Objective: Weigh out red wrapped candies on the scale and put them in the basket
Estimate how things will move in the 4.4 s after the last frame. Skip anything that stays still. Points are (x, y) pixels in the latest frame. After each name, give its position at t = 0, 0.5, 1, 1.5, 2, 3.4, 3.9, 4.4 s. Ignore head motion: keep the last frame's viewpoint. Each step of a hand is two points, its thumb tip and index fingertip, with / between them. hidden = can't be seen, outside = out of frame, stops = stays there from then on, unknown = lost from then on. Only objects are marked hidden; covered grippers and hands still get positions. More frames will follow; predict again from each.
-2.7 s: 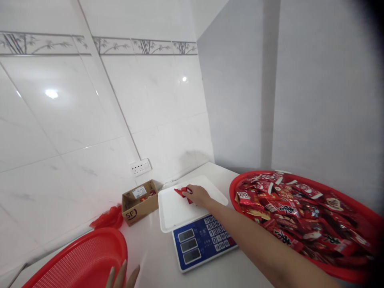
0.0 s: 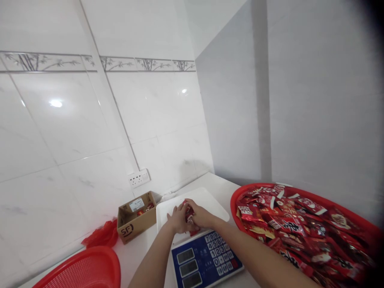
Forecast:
bunch of red wrapped candies: (190, 218) (192, 214) (188, 215) (188, 214) (189, 213) (194, 210) (194, 210) (187, 209)

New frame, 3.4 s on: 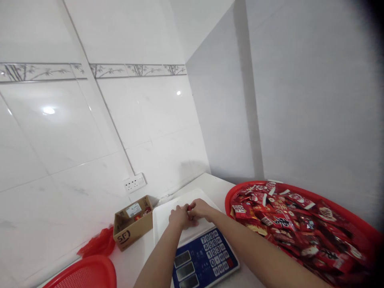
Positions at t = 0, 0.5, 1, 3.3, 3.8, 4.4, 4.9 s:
bunch of red wrapped candies: (190, 213) (189, 212) (183, 212) hidden hidden hidden hidden
handful of small red wrapped candies: hidden hidden hidden hidden hidden (271, 218) (202, 222)
left hand: (197, 226)/(189, 208) (189, 219)/(189, 211) (186, 207)/(184, 203) unknown
right hand: (190, 216)/(189, 214) (187, 211)/(188, 211) (184, 202)/(184, 200) (290, 245)/(273, 223) (287, 257)/(264, 230) (274, 225)/(266, 212) (205, 227)/(201, 208)

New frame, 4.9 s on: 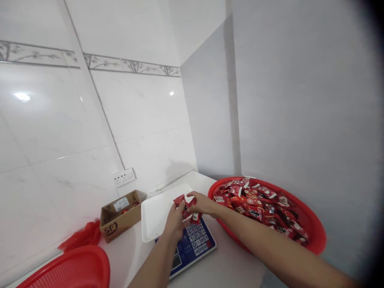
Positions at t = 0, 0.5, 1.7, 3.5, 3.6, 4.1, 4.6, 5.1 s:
handful of small red wrapped candies: (186, 205) (167, 207) (171, 202) stops
red and yellow wrapped candy: hidden hidden (214, 200) (165, 217) (165, 217) (165, 217) (165, 217) hidden
red wrapped candy with dark lettering: hidden hidden hidden hidden hidden hidden (222, 217) (177, 210)
left hand: (188, 197)/(188, 198) (160, 214)/(153, 204) (215, 196)/(212, 193) (196, 217)/(190, 201) (204, 221)/(197, 204) (213, 224)/(206, 206) (220, 217)/(219, 224) (173, 200)/(170, 196)
right hand: (188, 213)/(186, 198) (184, 199)/(183, 188) (214, 189)/(214, 192) (247, 221)/(235, 204) (248, 220)/(235, 207) (243, 209)/(231, 203) (221, 221)/(214, 207) (247, 204)/(240, 193)

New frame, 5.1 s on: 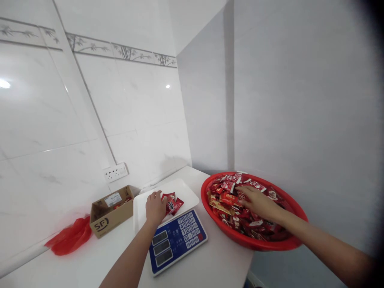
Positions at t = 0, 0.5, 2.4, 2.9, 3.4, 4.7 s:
left hand: (167, 196)/(164, 192) (178, 209)/(172, 197) stops
right hand: (240, 200)/(234, 189) (244, 207)/(238, 190) (245, 207)/(237, 196) stops

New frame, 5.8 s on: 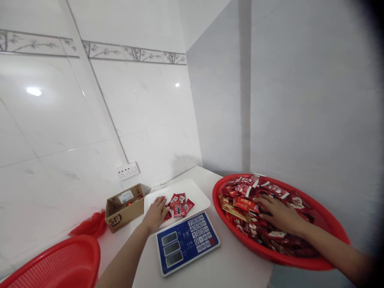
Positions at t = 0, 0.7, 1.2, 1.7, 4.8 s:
red and yellow wrapped candy: (166, 216) (150, 215) (156, 216) (156, 218) hidden
red wrapped candy with dark lettering: (178, 210) (173, 210) (172, 210) stops
left hand: (168, 207)/(166, 199) (178, 207)/(174, 199) (193, 206)/(189, 197) (163, 213)/(158, 199) (175, 214)/(167, 197)

